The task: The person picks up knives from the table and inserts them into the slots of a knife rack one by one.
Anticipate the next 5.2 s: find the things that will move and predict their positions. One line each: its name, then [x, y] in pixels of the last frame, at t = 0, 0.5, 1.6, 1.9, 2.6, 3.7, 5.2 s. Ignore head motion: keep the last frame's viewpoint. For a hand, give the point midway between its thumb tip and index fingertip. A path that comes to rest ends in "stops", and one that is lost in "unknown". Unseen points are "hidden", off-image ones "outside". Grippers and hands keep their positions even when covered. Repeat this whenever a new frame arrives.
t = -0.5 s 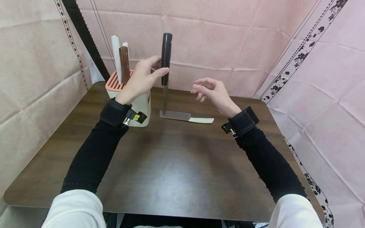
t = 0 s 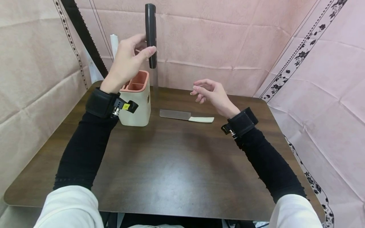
black-handled knife: [153, 63] [143, 51] [98, 36] [92, 34] [89, 40] [104, 62] [109, 69]
left hand: [154, 44] [138, 30] [98, 11] [93, 9] [94, 21] [107, 50] [112, 64]
right hand: [193, 86] [193, 88] [189, 91] [189, 91] [190, 93] [192, 96] [200, 105]

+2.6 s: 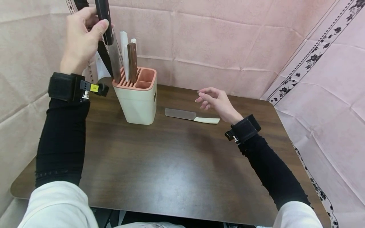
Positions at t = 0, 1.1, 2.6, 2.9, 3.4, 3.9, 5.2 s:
black-handled knife: [108, 40] [118, 63] [121, 71] stops
cream-handled knife: [192, 117] [192, 117] [192, 117] [192, 117] [193, 116] [198, 116] [219, 105]
left hand: [104, 17] [116, 47] [119, 62] [119, 64] [118, 67] [117, 67] [127, 67]
right hand: [198, 94] [200, 97] [207, 106] [212, 116] [214, 122] [218, 125] [229, 84]

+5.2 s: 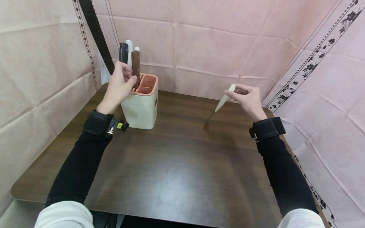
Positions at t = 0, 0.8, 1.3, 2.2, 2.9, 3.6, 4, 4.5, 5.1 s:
cream-handled knife: [217, 110] [217, 110] [215, 110] [207, 109] [198, 109] [193, 108] [181, 96] [168, 79] [151, 57]
left hand: [131, 73] [173, 86] [183, 90] [194, 95] [199, 98] [199, 97] [186, 81] [171, 60] [151, 34]
right hand: [227, 89] [226, 86] [223, 85] [214, 83] [205, 83] [203, 82] [207, 86] [208, 89] [207, 93]

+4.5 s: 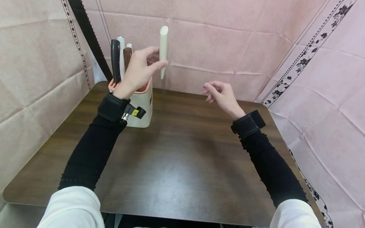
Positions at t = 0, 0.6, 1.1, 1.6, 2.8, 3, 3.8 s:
cream-handled knife: [163, 76] [144, 54] [124, 43] [102, 36] [106, 55] [109, 59] [111, 68]
left hand: [165, 57] [143, 30] [122, 16] [99, 8] [103, 34] [105, 39] [110, 57]
right hand: [203, 86] [203, 90] [200, 92] [199, 94] [201, 98] [201, 98] [203, 102]

